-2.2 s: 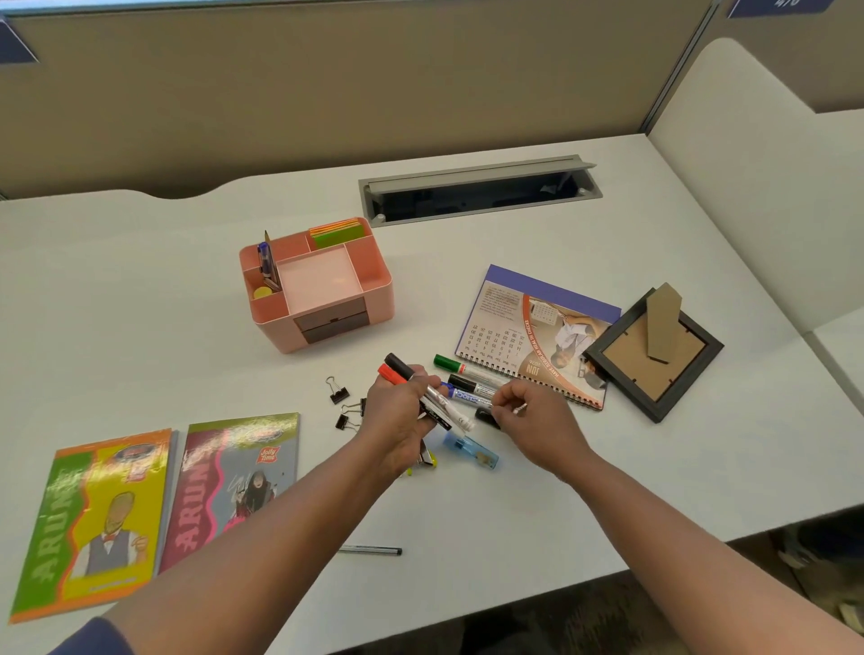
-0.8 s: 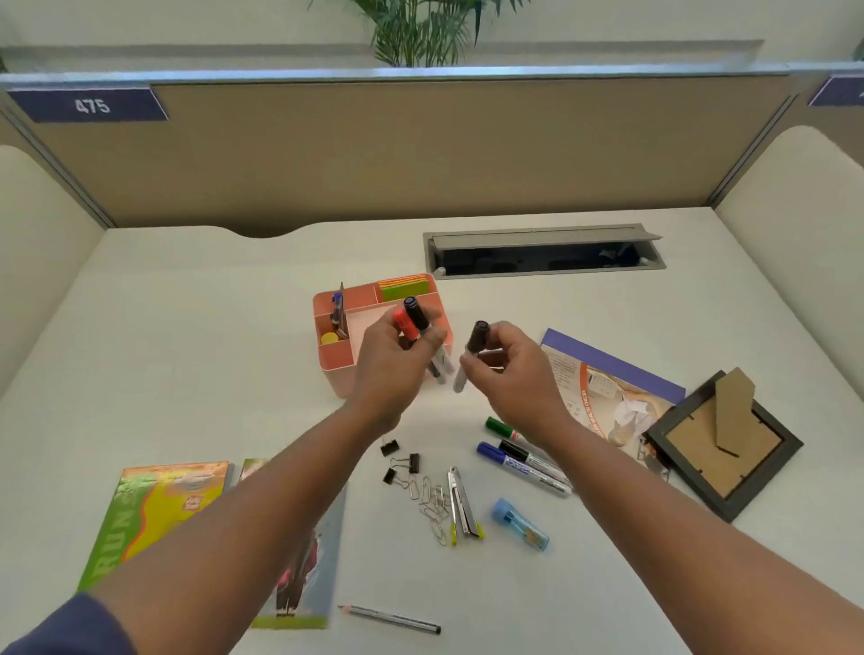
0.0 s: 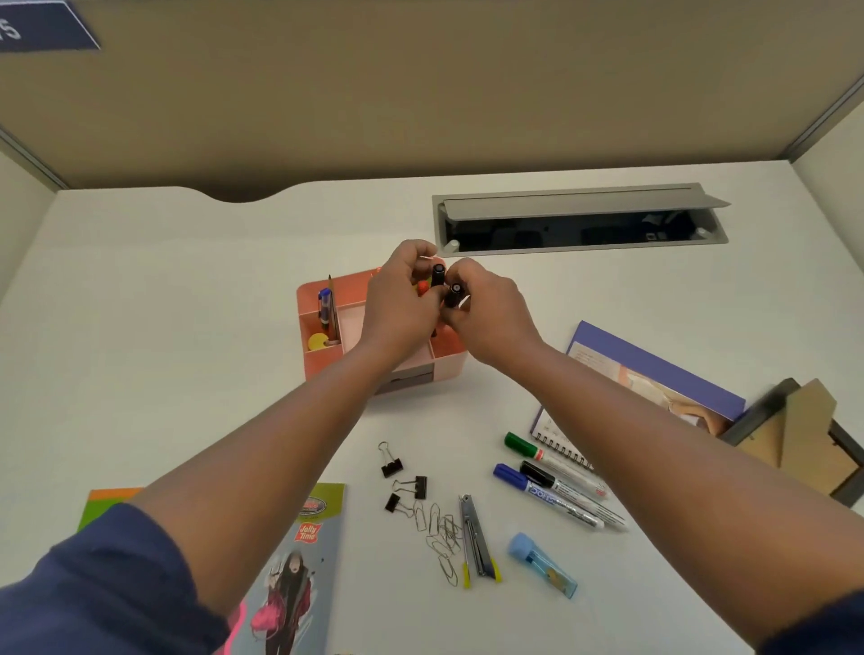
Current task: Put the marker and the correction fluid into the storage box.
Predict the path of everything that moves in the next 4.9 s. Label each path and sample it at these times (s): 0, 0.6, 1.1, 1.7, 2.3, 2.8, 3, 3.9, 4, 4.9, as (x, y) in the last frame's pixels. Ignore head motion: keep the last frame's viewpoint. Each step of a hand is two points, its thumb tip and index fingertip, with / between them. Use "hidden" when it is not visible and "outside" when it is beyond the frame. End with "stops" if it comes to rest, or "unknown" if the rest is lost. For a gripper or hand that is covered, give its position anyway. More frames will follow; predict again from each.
red and black marker bunch: (435, 288) (439, 289) (444, 321) stops
green-capped marker: (553, 463) (553, 463) (553, 463) (530, 477) (529, 475) (553, 371) (527, 346) (428, 304) stops
black-capped whiteboard marker: (571, 494) (571, 494) (571, 494) (546, 491) (544, 483) (574, 390) (547, 360) (476, 303) (468, 306) (446, 317)
blue-capped marker: (548, 496) (548, 496) (548, 496) (521, 483) (511, 467) (544, 494) stops
left hand: (437, 289)/(437, 252) (433, 304)/(432, 248) (424, 332)/(420, 293) (421, 334)/(425, 306) (421, 330)/(426, 306) (420, 327)/(422, 297) (454, 313)/(451, 283) (429, 304)/(429, 280) (431, 307)/(437, 288) (427, 317)/(422, 280)
right hand: (444, 305)/(449, 289) (449, 300)/(460, 282) (506, 429)/(511, 422) (533, 505)/(542, 470) (533, 481)/(537, 470) (542, 377)/(541, 375) (511, 345)/(508, 348) (463, 296)/(473, 288) (457, 309)/(465, 294) (505, 469)/(508, 443)

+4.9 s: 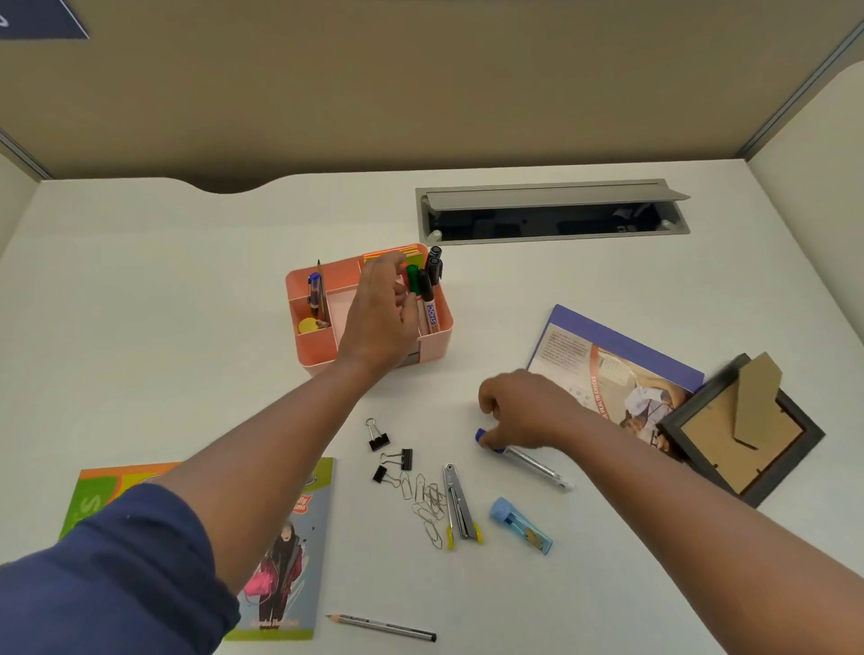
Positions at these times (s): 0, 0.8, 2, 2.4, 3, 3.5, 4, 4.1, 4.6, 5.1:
blue-capped marker: (522, 458) (453, 274) (420, 299) stops
light blue correction fluid: (520, 525) (520, 525) (521, 529) (518, 515) (453, 275) (433, 321) (435, 319) (435, 320) (435, 328) (435, 328)
left hand: (412, 297)/(406, 262) (405, 295)/(407, 265) (410, 303)/(409, 268) (410, 303)/(410, 269) (404, 295)/(406, 264) (406, 299)/(403, 257) (415, 306)/(403, 253) (416, 307)/(404, 250) (418, 310)/(417, 271) (350, 359)/(353, 343)
right hand: (485, 439)/(489, 415) (455, 267)/(455, 239) (507, 522)/(510, 486) (513, 513)/(504, 479) (446, 290)/(454, 258) (434, 340)/(440, 321) (437, 337)/(443, 318) (438, 340)/(440, 313) (460, 361)/(441, 303) (432, 445)/(451, 433)

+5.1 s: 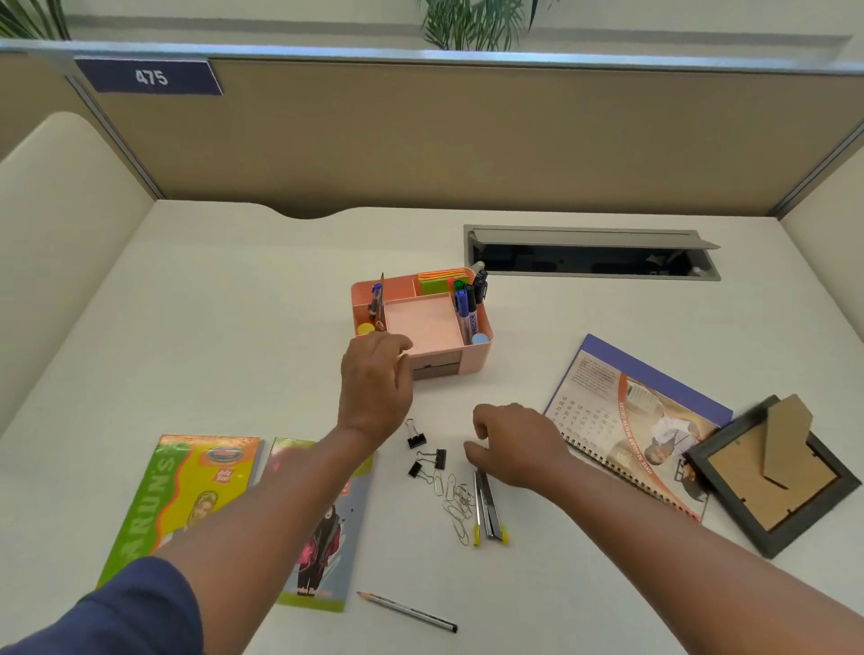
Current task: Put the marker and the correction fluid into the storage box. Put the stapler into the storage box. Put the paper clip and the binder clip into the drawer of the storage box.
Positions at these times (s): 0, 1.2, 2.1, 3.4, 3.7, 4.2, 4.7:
silver and yellow stapler: (486, 508) (395, 342) (364, 345) (372, 346) stops
clear upper drawer: (435, 361) (435, 361) (435, 361) (435, 361) (425, 363) (426, 368) (430, 378)
left hand: (402, 358)/(406, 345) (387, 352)/(376, 344) (373, 353)/(364, 322) (382, 349)/(342, 325) stops
right hand: (467, 443)/(485, 435) (422, 340)/(426, 324) (425, 361)/(411, 347) (435, 384)/(430, 388) (424, 381)/(423, 373) (428, 359)/(423, 375) (439, 381)/(440, 389)

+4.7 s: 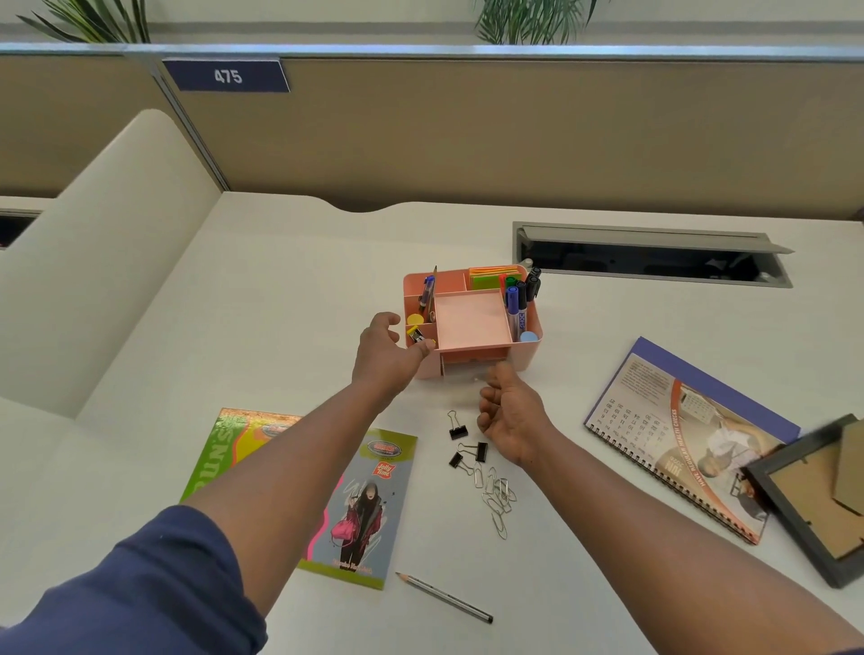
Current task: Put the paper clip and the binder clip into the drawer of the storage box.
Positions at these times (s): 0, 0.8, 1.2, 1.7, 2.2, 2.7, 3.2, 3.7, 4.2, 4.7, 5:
clear upper drawer: (477, 370) (484, 394) stops
bunch of silver paper clips: (499, 493) (499, 493) (502, 497) (514, 500) (517, 496) (519, 491) (520, 491) (528, 454) (510, 375) (490, 371) (490, 370)
few silver paper clips: (483, 478) (483, 478) (483, 478) (487, 482) (490, 490) (478, 509) (491, 494) (498, 455) (489, 411) (481, 368) (481, 367)
left hand: (429, 339)/(397, 316) (468, 427)/(465, 418) (462, 472)/(461, 476) (485, 471)/(471, 471) (476, 487)/(475, 484) (461, 519)/(457, 514) (481, 491)/(486, 496) (488, 464)/(491, 464) (468, 381)/(475, 383) (478, 373)/(489, 359) (476, 370)/(484, 370)
right hand: (485, 374)/(485, 382) (502, 486)/(514, 475) (509, 500)/(517, 499) (526, 506)/(525, 510) (527, 506)/(528, 508) (526, 502)/(527, 507) (528, 503)/(529, 508) (529, 463)/(530, 473) (520, 383)/(516, 391) (494, 373)/(490, 377) (502, 370)/(495, 375)

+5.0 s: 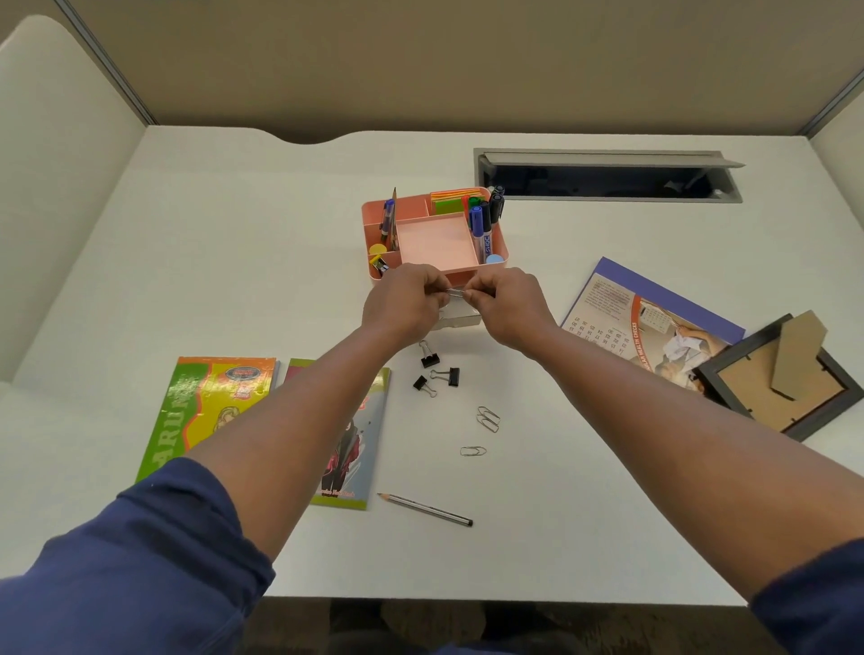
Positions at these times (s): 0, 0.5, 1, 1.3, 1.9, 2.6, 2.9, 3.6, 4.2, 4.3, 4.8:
clear upper drawer: (456, 309) (456, 309) (456, 309) (456, 309) (456, 309) (456, 309) (456, 309) (451, 292) (443, 284) stops
clear lower drawer: hidden hidden hidden hidden hidden hidden hidden hidden (451, 295) (451, 295) (449, 315)
bunch of silver paper clips: (458, 292) (458, 293) (438, 311) (438, 311) (438, 311) hidden hidden hidden hidden hidden hidden
few silver paper clips: (448, 290) (440, 297) (429, 311) (429, 311) (429, 311) hidden hidden hidden hidden hidden hidden
pair of silver paper clips: (487, 419) (487, 419) (487, 419) (483, 413) (484, 419) (458, 289) hidden hidden hidden hidden hidden
single silver paper clip: (473, 451) (473, 451) (473, 451) (473, 451) (475, 454) (440, 300) hidden hidden hidden hidden hidden
left hand: (444, 294)/(452, 294) (431, 292)/(440, 296) (431, 305)/(431, 290) (481, 440)/(473, 422) (465, 453)/(464, 452) (429, 300)/(442, 297) (435, 292)/(437, 276) (440, 291)/(432, 272) (425, 273)/(427, 284) stops
right hand: (469, 292)/(463, 297) (473, 295)/(464, 305) (482, 317)/(477, 311) (479, 416)/(491, 404) (496, 422)/(501, 425) (461, 298)/(461, 294) (469, 296)/(460, 290) (469, 286)/(460, 264) (464, 319)/(453, 301) (461, 328)/(446, 295) (467, 359)/(446, 318)

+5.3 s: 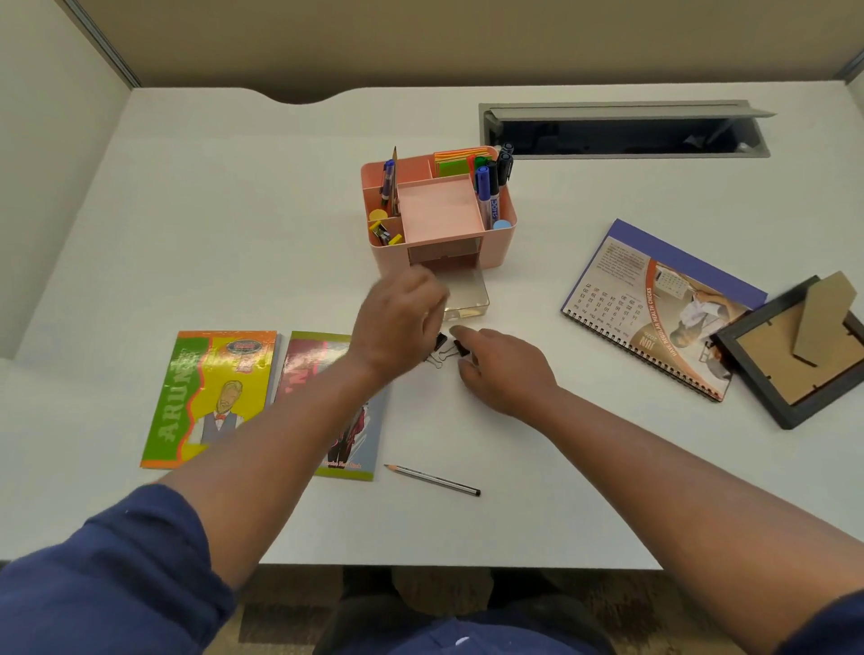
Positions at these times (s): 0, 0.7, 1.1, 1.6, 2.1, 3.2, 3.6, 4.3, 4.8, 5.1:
clear lower drawer: (456, 292) (456, 292) (456, 292) (456, 292) (456, 292) (456, 292) (459, 291) (452, 275) (451, 260) (451, 263)
black binder clip: (459, 348) (476, 375) (482, 365) (477, 291) (466, 303) (464, 293) (462, 286) (462, 286) hidden hidden
pair of black binder clips: (437, 346) (441, 370) (445, 372) (451, 383) (451, 375) (447, 297) (442, 286) (442, 286) hidden hidden
left hand: (435, 299)/(438, 299) (437, 377)/(444, 365) (445, 379)/(450, 365) (443, 382)/(455, 385) (449, 376)/(456, 382) (429, 301)/(452, 292) (459, 309)/(431, 229) (428, 276)/(433, 236) (426, 255)/(433, 239) (425, 253)/(431, 239)
right hand: (467, 357)/(453, 331) (478, 378)/(485, 364) (483, 369)/(490, 363) (478, 289)/(475, 290) (469, 295)/(469, 285) (471, 294)/(468, 297) (464, 312)/(483, 231) (491, 273)/(472, 232) stops

